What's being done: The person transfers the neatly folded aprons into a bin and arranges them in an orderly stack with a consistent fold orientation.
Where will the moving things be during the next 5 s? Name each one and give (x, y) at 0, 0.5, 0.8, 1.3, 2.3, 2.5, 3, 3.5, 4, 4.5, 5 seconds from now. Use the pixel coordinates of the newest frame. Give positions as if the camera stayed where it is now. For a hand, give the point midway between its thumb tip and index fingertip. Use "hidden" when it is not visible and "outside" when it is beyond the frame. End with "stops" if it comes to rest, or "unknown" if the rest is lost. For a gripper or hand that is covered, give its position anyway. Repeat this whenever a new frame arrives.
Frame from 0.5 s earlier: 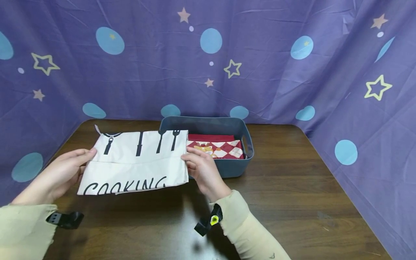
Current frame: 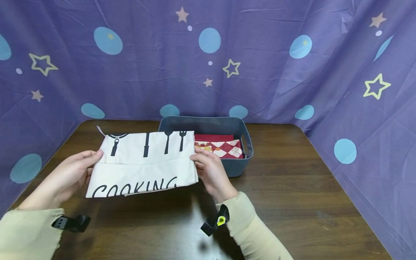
folded white "COOKING" apron: (144, 164) (153, 165) (158, 166) (169, 167) (189, 168) (194, 167) (200, 166) (202, 161) (203, 152) (202, 147) (201, 140)
left hand: (102, 156) (108, 157) (113, 158) (123, 159) (144, 161) (149, 162) (155, 161) (158, 154) (158, 146) (157, 140) (157, 134)
right hand: (186, 152) (195, 152) (200, 153) (210, 153) (227, 156) (231, 157) (237, 156) (240, 152) (241, 145) (241, 140) (239, 135)

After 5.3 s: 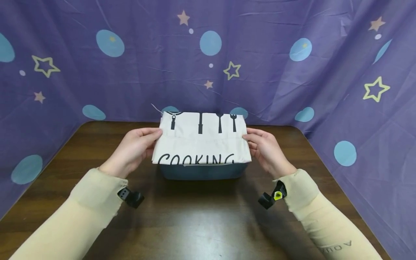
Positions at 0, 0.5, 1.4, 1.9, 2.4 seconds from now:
left hand: (159, 131) (160, 126) (158, 116) (161, 121) unknown
right hand: (238, 133) (237, 130) (237, 124) (235, 128) unknown

